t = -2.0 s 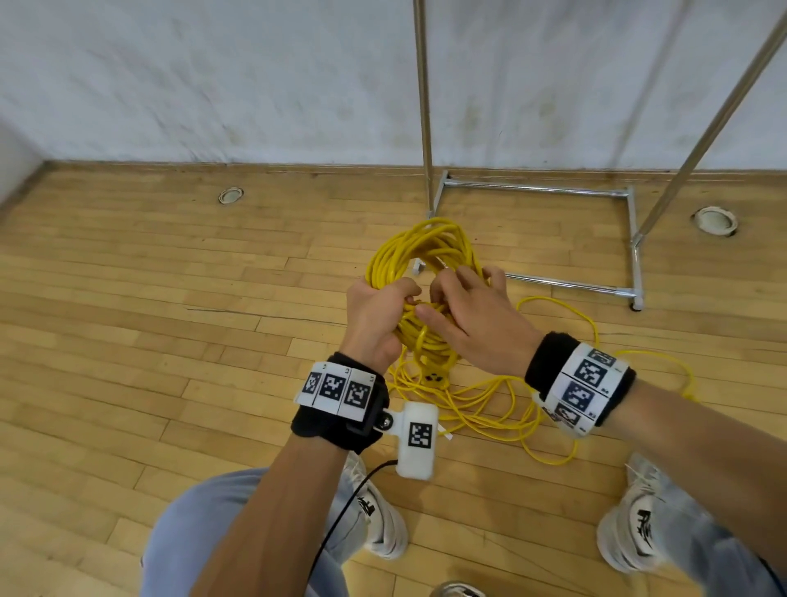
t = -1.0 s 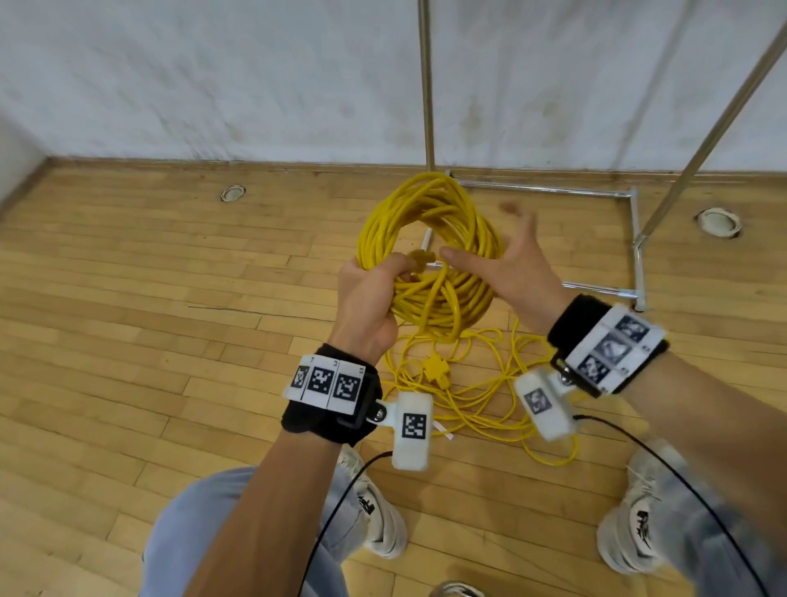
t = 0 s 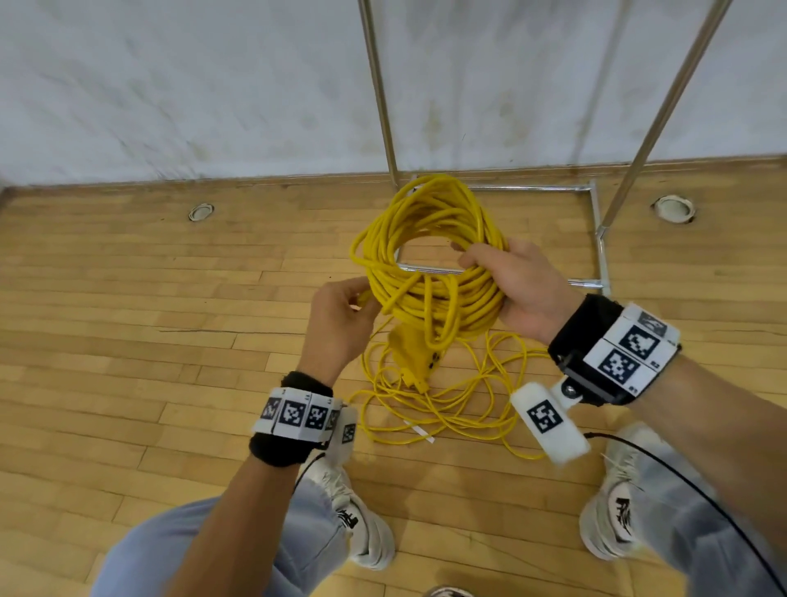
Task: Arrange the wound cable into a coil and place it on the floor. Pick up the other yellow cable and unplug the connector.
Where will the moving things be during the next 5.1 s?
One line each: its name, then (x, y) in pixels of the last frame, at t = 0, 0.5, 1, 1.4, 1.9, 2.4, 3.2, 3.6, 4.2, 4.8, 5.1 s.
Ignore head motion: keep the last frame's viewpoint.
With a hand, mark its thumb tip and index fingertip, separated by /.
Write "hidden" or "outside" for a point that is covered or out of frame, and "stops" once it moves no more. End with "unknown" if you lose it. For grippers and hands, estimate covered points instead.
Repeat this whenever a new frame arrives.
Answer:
coiled yellow extension cord: (430, 265) (432, 254) (367, 272) (240, 285) (247, 397) (314, 404) (322, 419) stops
yellow extension cord with star-shaped socket: (457, 394) (457, 394) (457, 394) (457, 394) (457, 394) (457, 394) (364, 367) (377, 366) (297, 411) (531, 529) (534, 478)
left hand: (384, 295)/(396, 299) (368, 283)/(391, 292) (345, 272)/(338, 293) (231, 290)/(231, 297) (241, 404)/(242, 412) (309, 409)/(304, 425) (324, 429)/(308, 388) (325, 433)/(308, 389) (314, 337)/(312, 327) (489, 333)/(479, 364) (456, 355)/(447, 367)
right hand: (455, 265)/(446, 254) (457, 252)/(467, 250) (390, 255)/(403, 245) (280, 277)/(302, 266) (267, 394)/(282, 385) (336, 399)/(360, 383) (400, 390)/(417, 380) (421, 395)/(426, 392) (402, 329)/(391, 343) (526, 304)/(519, 279) (601, 241)/(574, 288)

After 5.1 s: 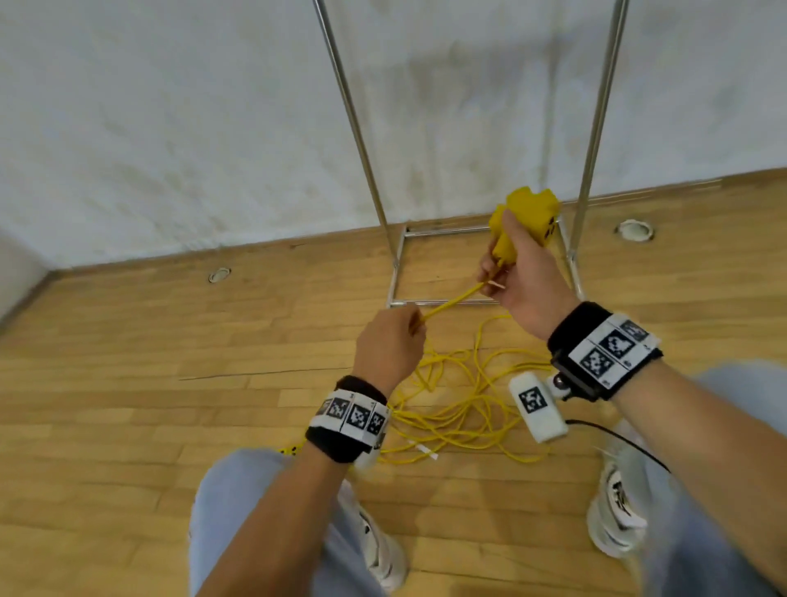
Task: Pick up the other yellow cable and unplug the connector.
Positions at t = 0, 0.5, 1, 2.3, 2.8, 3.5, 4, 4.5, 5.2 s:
yellow extension cord with star-shaped socket: (465, 369) (456, 377) (458, 383) (447, 405) (442, 380) (435, 382) (436, 379) (430, 377) (429, 375)
left hand: (424, 326)/(417, 335) (378, 291)/(394, 291) (386, 306)/(402, 282) (384, 306)/(398, 308) (405, 308)/(415, 321) (403, 313)/(411, 327) (405, 311)/(405, 326) (372, 291)/(402, 320) (381, 279)/(408, 298)
right hand: (500, 215)/(490, 250) (485, 253)/(489, 265) (473, 292)/(492, 266) (448, 408)/(444, 396) (445, 309)/(446, 287) (435, 321)/(436, 300) (444, 310)/(448, 296) (437, 319)/(438, 308) (437, 335)/(427, 326)

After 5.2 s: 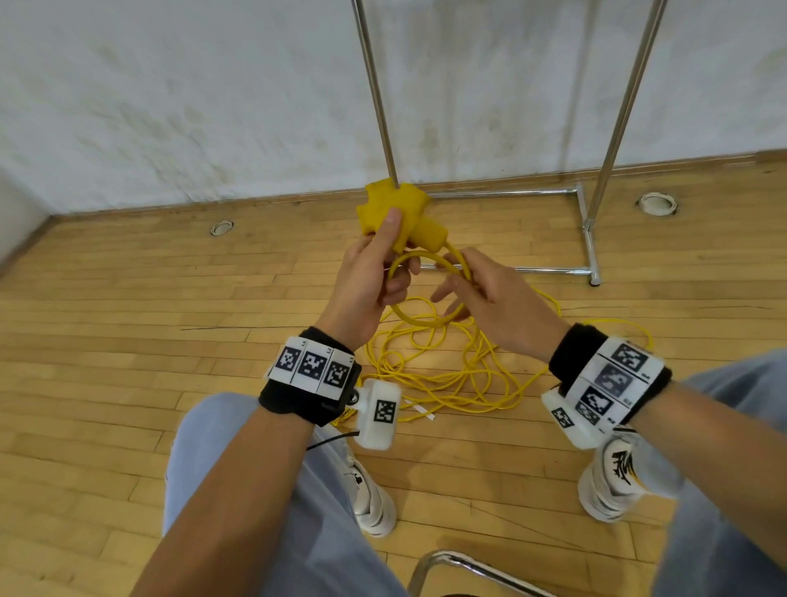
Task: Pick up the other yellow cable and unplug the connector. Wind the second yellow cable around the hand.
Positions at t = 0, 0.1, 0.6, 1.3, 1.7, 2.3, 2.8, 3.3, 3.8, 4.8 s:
yellow extension cord with star-shaped socket: (437, 322) (436, 319) (431, 325) (439, 338) (451, 367) (449, 374) (434, 359) (409, 359) (420, 341) (445, 344)
left hand: (394, 212)/(421, 237) (383, 211)/(415, 234) (376, 209)/(395, 240) (414, 260)/(401, 286) (443, 270)/(459, 309) (432, 278)/(470, 308) (378, 234)/(402, 267) (247, 211)/(268, 240) (345, 233)/(343, 271) (415, 244)/(446, 267)
right hand: (449, 278)/(439, 270) (449, 282)/(442, 278) (437, 270)/(433, 273) (464, 264)/(461, 291) (446, 294)/(450, 312) (453, 326)/(442, 321) (424, 307)/(427, 293) (436, 378)/(481, 411) (491, 277)/(493, 300) (446, 264)/(434, 233)

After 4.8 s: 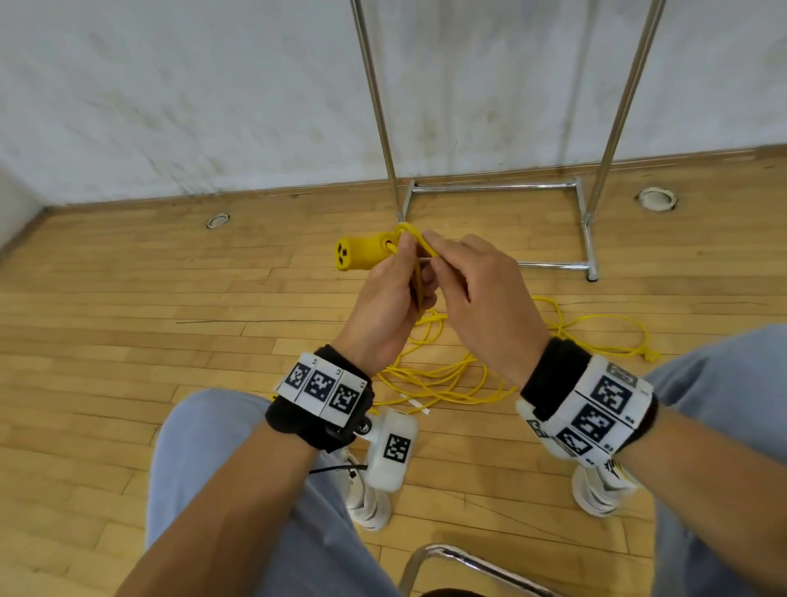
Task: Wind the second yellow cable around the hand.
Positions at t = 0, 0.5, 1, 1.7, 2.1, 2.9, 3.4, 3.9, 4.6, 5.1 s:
yellow extension cord with star-shaped socket: (437, 338) (426, 350) (398, 324) (418, 339) (425, 339) (448, 353) (433, 352) (411, 350) (402, 351) (429, 339)
left hand: (407, 236)/(439, 260) (400, 237)/(430, 263) (326, 230)/(349, 239) (341, 226)/(332, 241) (385, 261)/(372, 283) (442, 298)/(446, 324) (421, 265)/(458, 302) (384, 231)/(404, 249) (292, 231)/(296, 240) (376, 264)/(369, 283)
right hand: (438, 256)/(426, 225) (421, 280)/(418, 241) (395, 335)/(388, 361) (449, 347)/(494, 374) (494, 277)/(510, 291) (466, 277)/(449, 290) (440, 314)/(432, 273) (412, 306)/(416, 296) (459, 351)/(500, 381) (520, 257)/(541, 271)

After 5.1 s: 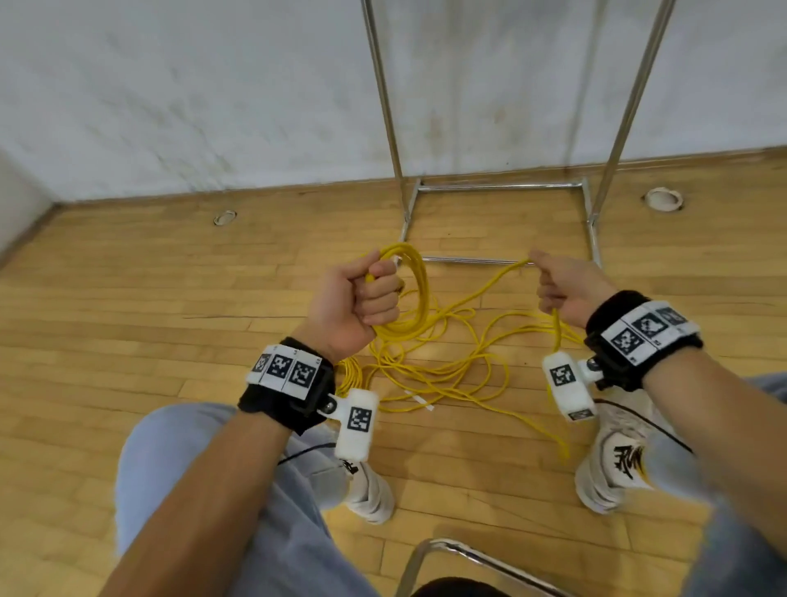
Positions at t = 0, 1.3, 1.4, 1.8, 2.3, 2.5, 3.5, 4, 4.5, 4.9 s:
yellow extension cord with star-shaped socket: (437, 332) (451, 349) (451, 349) (445, 361) (430, 344) (428, 343) (401, 315) (408, 339) (431, 345) (403, 357)
left hand: (386, 257)/(379, 275) (429, 288)/(423, 317) (428, 287)/(424, 314) (440, 295)/(448, 326) (418, 281)/(444, 312) (411, 280)/(439, 309) (337, 201)/(343, 226) (361, 265)/(349, 291) (406, 279)/(406, 314) (368, 270)/(403, 295)
right hand: (527, 253)/(548, 267) (481, 264)/(458, 262) (477, 267)/(454, 258) (451, 303)/(437, 279) (431, 339)/(421, 294) (433, 336)/(421, 297) (421, 319)/(457, 350) (458, 294)/(492, 311) (414, 264)/(411, 293) (391, 289)/(377, 281)

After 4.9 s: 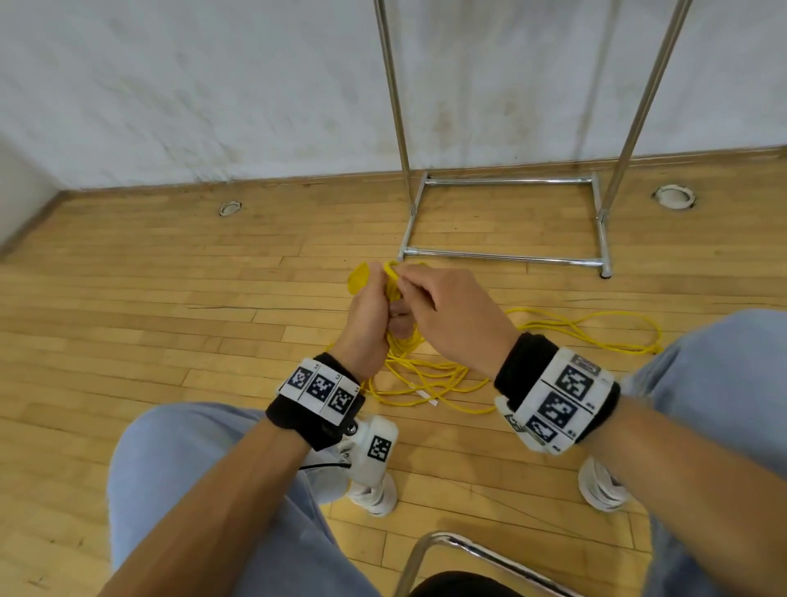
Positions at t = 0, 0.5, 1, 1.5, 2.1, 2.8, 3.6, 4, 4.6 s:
yellow extension cord with star-shaped socket: (412, 351) (395, 341) (372, 316) (373, 314) (382, 321) (398, 328) (393, 327) (428, 340) (425, 361)
left hand: (377, 262)/(413, 288) (371, 260)/(407, 293) (297, 237)/(320, 245) (312, 232)/(338, 250) (300, 227)/(312, 251) (307, 231)/(320, 255) (335, 240)/(341, 262) (404, 265)/(393, 294) (400, 267)/(431, 303)
right hand: (401, 281)/(387, 273) (399, 296)/(379, 292) (362, 346)/(380, 385) (366, 335)/(383, 381) (452, 397)/(475, 411) (465, 278)/(466, 279) (414, 348)/(454, 382) (457, 309)/(493, 316) (425, 301)/(407, 295)

